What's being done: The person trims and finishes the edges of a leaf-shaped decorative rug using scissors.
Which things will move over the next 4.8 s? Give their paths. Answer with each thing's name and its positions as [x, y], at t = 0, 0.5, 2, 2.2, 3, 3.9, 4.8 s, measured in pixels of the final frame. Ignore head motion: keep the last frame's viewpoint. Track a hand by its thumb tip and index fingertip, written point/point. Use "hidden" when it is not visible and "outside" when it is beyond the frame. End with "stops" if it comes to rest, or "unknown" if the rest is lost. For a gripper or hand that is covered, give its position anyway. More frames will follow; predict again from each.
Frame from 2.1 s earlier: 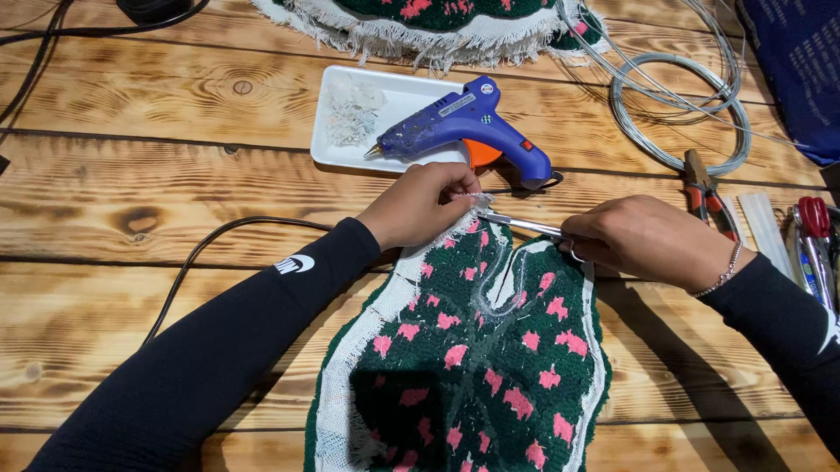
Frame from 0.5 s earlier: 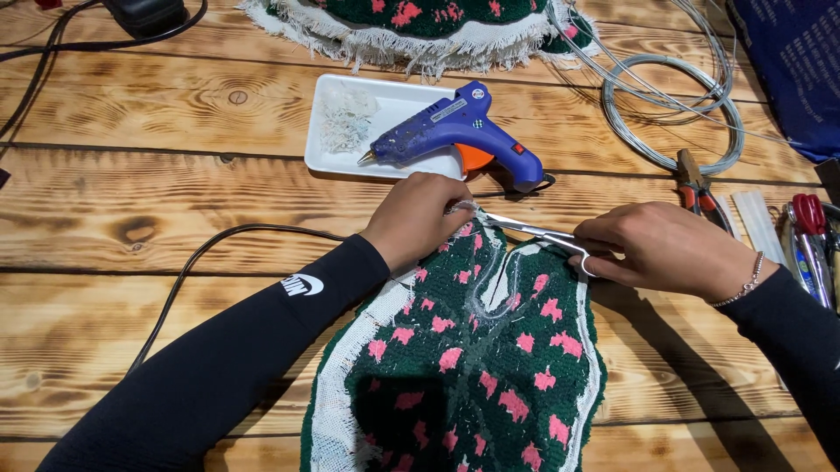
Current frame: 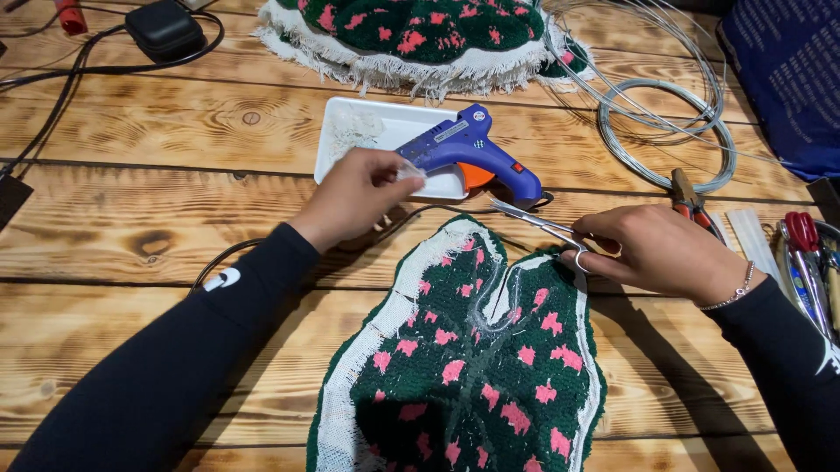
metal scissors: [549, 227] [535, 221] [544, 250] [545, 250] [542, 249] [539, 243] [537, 233]
white fabric scrap: [409, 170] [357, 120] hidden hidden hidden hidden hidden
left hand: [419, 184]/[414, 185] [362, 126]/[346, 112] [488, 244]/[483, 224] [489, 236]/[482, 229] [485, 223]/[477, 223] [481, 224]/[473, 224] [479, 230]/[475, 227]
right hand: [565, 264]/[575, 239] [554, 263]/[564, 239] [575, 284]/[573, 258] [573, 283]/[573, 259] [569, 277]/[579, 266] [570, 275]/[583, 259] [592, 248]/[568, 231]

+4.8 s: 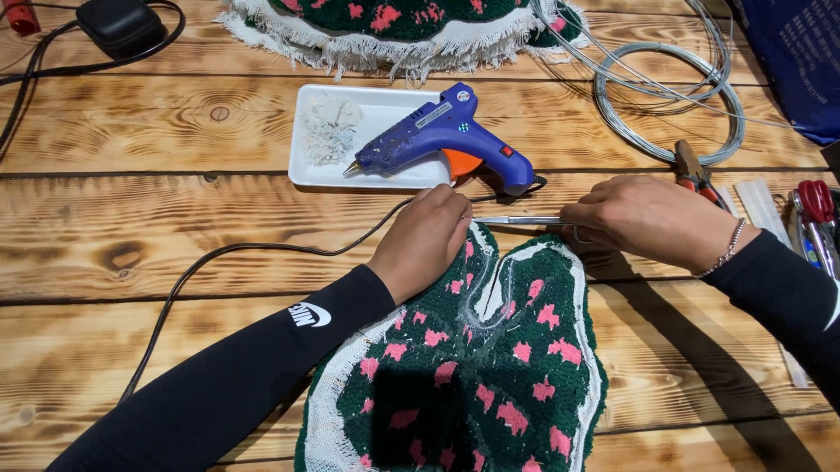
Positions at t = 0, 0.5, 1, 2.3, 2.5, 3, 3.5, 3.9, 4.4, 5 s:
right hand: [589, 234]/[563, 216] [583, 239]/[563, 215] [584, 236]/[561, 210] [586, 224]/[551, 201] [589, 220]/[554, 200] [580, 231]/[549, 205] [582, 231]/[557, 203] [585, 230]/[554, 205] [584, 237]/[556, 208] [562, 245]/[551, 218]

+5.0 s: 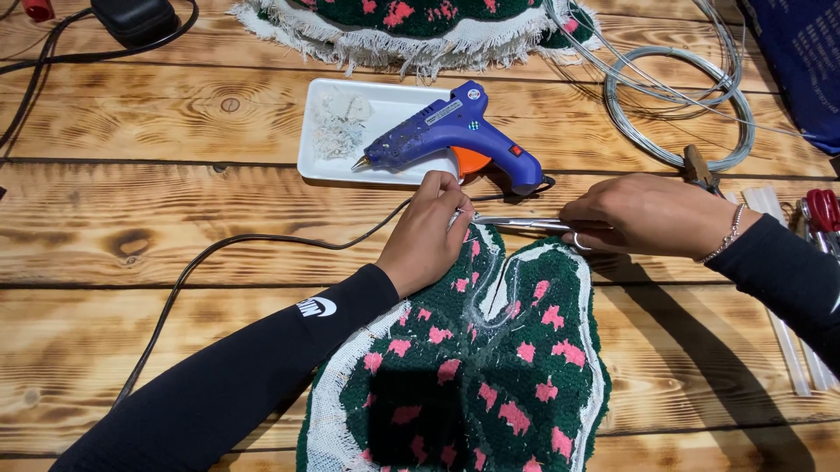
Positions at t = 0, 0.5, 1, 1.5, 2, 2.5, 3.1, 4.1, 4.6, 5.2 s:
metal scissors: [533, 224] [533, 220] [536, 195] [538, 204] [544, 214] [544, 220] [535, 220] [528, 216] [536, 221] [512, 344]
green and pink leaf-shaped rug: [455, 378] [455, 377] [457, 377] [457, 377] [457, 377] [457, 376] [456, 375] [456, 374] [457, 382] [341, 402]
white fabric scrap: [458, 215] [458, 211] [391, 155] [344, 114] hidden hidden hidden hidden hidden hidden
left hand: [470, 214]/[463, 213] [468, 210]/[463, 212] [392, 154]/[388, 157] [340, 106]/[336, 108] [369, 108]/[353, 115] [472, 226]/[467, 215] [469, 219]/[464, 209] [458, 214]/[453, 213] [413, 243]/[414, 227] [415, 278]/[424, 271]
right hand: [569, 247]/[558, 220] [576, 246]/[562, 224] [576, 227]/[571, 197] [574, 237]/[571, 208] [581, 242]/[574, 211] [587, 246]/[578, 216] [581, 246]/[571, 218] [571, 242]/[563, 218] [552, 258]/[559, 246] [533, 398]/[525, 382]

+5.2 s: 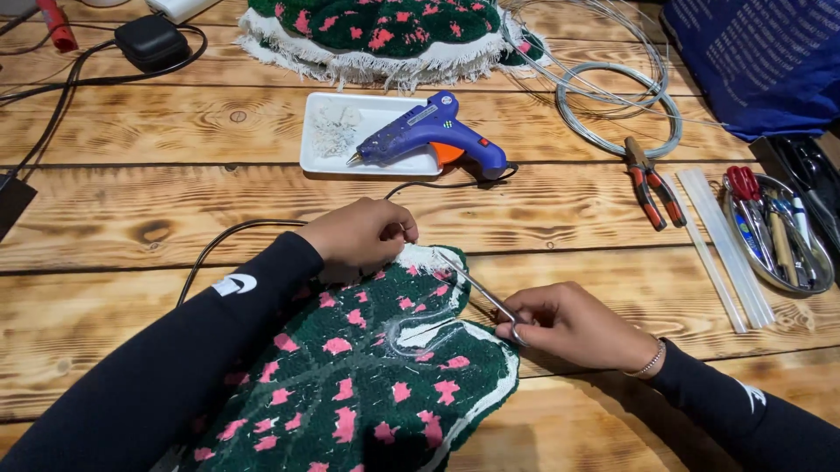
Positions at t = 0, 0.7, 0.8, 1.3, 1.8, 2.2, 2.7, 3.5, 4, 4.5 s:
metal scissors: [486, 294] [515, 274] [512, 274] [508, 265] [506, 268] [501, 264] [503, 253] stops
green and pink leaf-shaped rug: [341, 361] [321, 365] stops
left hand: [401, 248]/[409, 243] [445, 253]/[440, 251] [446, 250]/[441, 248] [450, 266]/[440, 255] [449, 271]/[444, 250] [447, 265]/[444, 259] [447, 267]/[440, 248] [442, 258]/[435, 250] [440, 253]/[433, 249] [444, 257]/[443, 254]
right hand: [506, 335]/[500, 327] [544, 304]/[547, 287] [542, 302]/[549, 287] [544, 289]/[545, 270] [530, 297]/[525, 274] [533, 290]/[528, 270] [542, 270]/[527, 251] [552, 256]/[523, 233] [545, 268]/[526, 249] [538, 276]/[530, 253]

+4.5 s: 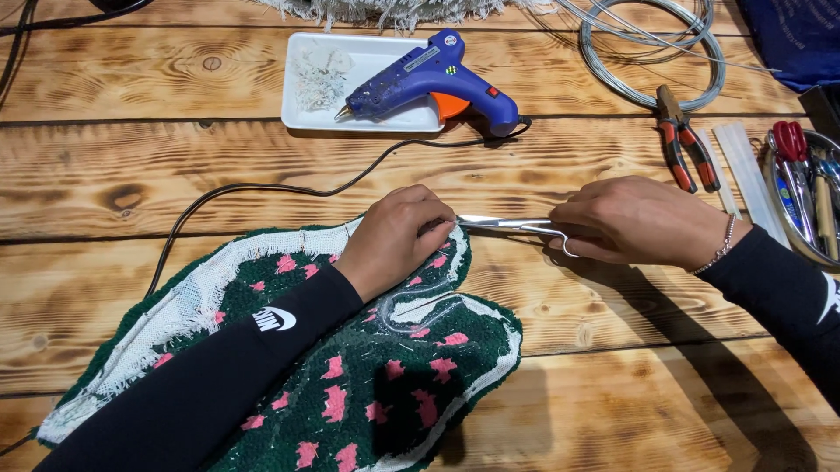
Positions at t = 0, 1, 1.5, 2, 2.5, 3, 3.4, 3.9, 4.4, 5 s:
metal scissors: [517, 224] [516, 239] [516, 238] [517, 245] [517, 247] [515, 241] stops
right hand: [556, 251]/[548, 223] [551, 265]/[553, 247] [551, 265]/[550, 248] [549, 274]/[546, 257] [543, 279]/[548, 260] [552, 269]/[555, 255] [547, 271]/[555, 254] [550, 266]/[549, 251] [542, 268]/[548, 253] [543, 268]/[547, 249]

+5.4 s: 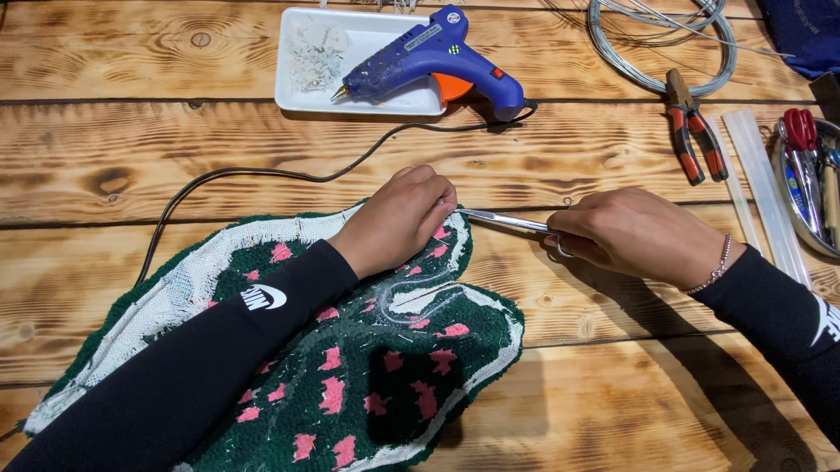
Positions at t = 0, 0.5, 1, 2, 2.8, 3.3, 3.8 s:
metal scissors: [518, 223] [517, 219] [520, 215] [520, 212] [514, 193] stops
left hand: [450, 206]/[446, 203] [450, 205]/[445, 201] [449, 231]/[441, 205] [447, 225]/[437, 224] [447, 222]/[440, 221] [442, 216]/[437, 211] [445, 207]/[439, 206]
right hand: [551, 252]/[549, 235] [551, 249]/[546, 229] [563, 248]/[551, 220] [580, 228]/[559, 202] [578, 188]/[537, 165] [563, 202]/[547, 175] [562, 210]/[546, 187]

